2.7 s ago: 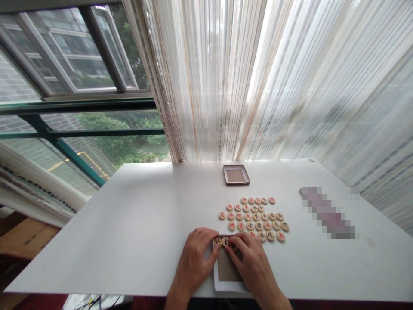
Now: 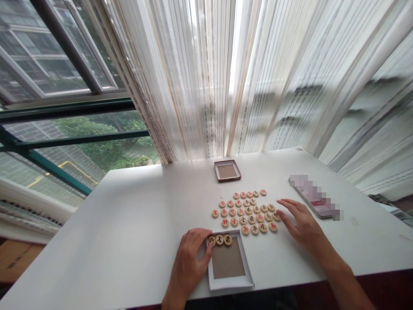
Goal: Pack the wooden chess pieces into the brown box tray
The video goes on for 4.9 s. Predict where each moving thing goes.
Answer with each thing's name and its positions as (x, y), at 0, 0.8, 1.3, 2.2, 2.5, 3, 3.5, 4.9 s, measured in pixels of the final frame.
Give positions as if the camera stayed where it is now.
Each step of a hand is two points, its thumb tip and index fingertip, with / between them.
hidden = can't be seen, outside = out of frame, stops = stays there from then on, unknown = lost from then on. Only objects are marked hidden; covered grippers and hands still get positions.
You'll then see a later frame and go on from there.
round wooden chess piece, black character: (256, 194) (256, 194) (256, 194) (280, 202) (288, 212) (290, 219) (279, 219) (236, 235)
right hand: (280, 212)/(278, 201) (265, 207)/(261, 193) (258, 205)/(254, 197) (285, 208)/(279, 203) (294, 224)/(288, 213) (292, 223)/(290, 216) (278, 223)/(276, 213) (241, 240)/(236, 235)

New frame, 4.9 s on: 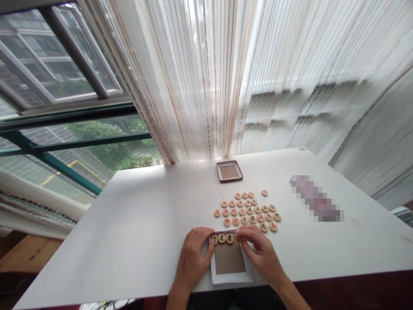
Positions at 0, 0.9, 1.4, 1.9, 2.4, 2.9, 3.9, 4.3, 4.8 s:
round wooden chess piece, black character: (237, 235) (237, 237) (237, 234) (247, 247) (246, 248) (247, 251) (248, 246) stops
right hand: (242, 239)/(237, 235) (243, 237)/(237, 237) (240, 239)/(236, 231) (248, 252)/(243, 242) (247, 249)/(244, 247) (248, 247)/(245, 249) (248, 250)/(247, 251) (251, 244)/(248, 241) (249, 248)/(245, 245)

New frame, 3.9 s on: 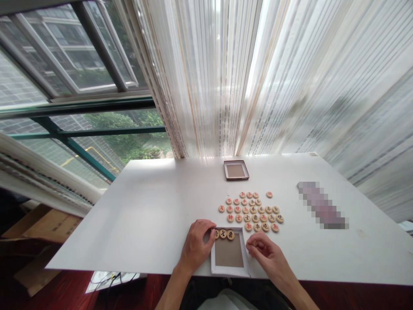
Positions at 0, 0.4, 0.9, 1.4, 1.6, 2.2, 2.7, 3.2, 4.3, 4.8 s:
round wooden chess piece, black character: (250, 242) (251, 240) (249, 241) (249, 239) (251, 239) (247, 237) (237, 239) (238, 235) stops
right hand: (249, 245)/(249, 245) (252, 240)/(249, 237) (250, 243)/(247, 240) (251, 243)/(249, 237) (249, 245)/(249, 236) (247, 242)/(246, 238) (240, 239)/(237, 237) (242, 240)/(236, 236) (234, 257)/(232, 241) (230, 256)/(230, 239)

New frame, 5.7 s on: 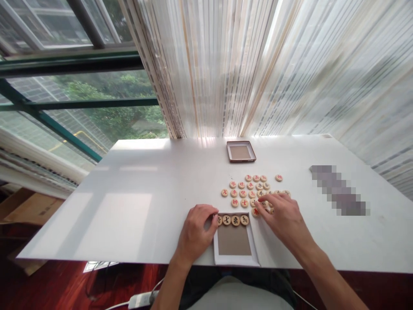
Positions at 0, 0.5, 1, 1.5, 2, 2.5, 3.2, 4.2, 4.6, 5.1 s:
round wooden chess piece, black character: (254, 203) (254, 204) (257, 197) (257, 215) (259, 219) (260, 217) (261, 216) (260, 217) (263, 216) (262, 222)
right hand: (258, 203)/(260, 204) (255, 202)/(256, 205) (256, 203)/(256, 194) (256, 217)/(252, 209) (261, 220)/(256, 215) (265, 218)/(257, 210) (265, 219)/(259, 209) (266, 219)/(260, 209) (264, 221)/(260, 210) (259, 227)/(259, 216)

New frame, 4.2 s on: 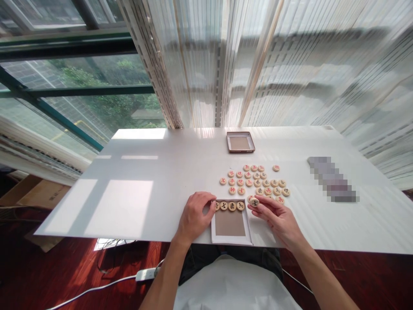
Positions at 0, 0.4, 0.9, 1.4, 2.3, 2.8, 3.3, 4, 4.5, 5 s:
round wooden chess piece, black character: (254, 202) (257, 201) (256, 207) (256, 207) (226, 214) (219, 214) stops
left hand: (214, 203)/(218, 199) (213, 203)/(218, 199) (214, 203)/(218, 199) (212, 206)/(215, 198) (211, 210)/(214, 203) stops
right hand: (260, 205)/(255, 196) (258, 206)/(255, 197) (253, 211)/(253, 202) (253, 212)/(256, 206) (227, 218)/(229, 216) (220, 215)/(218, 214) (218, 214)/(215, 212) (219, 216)/(215, 214) (219, 218)/(219, 221) (219, 218)/(213, 216)

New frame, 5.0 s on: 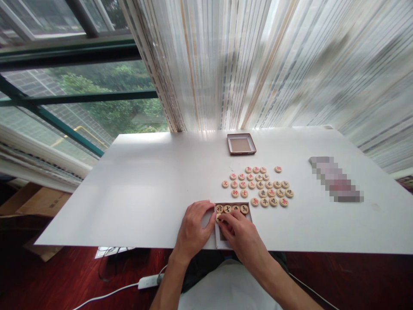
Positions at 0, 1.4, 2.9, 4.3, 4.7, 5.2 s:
round wooden chess piece, black character: (264, 201) (264, 201) (265, 201) (264, 215) (262, 215) (260, 215)
right hand: (222, 222)/(217, 220) (273, 191)/(271, 185) (272, 212)/(263, 201) (266, 220)/(261, 212) (262, 219)/(256, 209) (258, 219)/(255, 211)

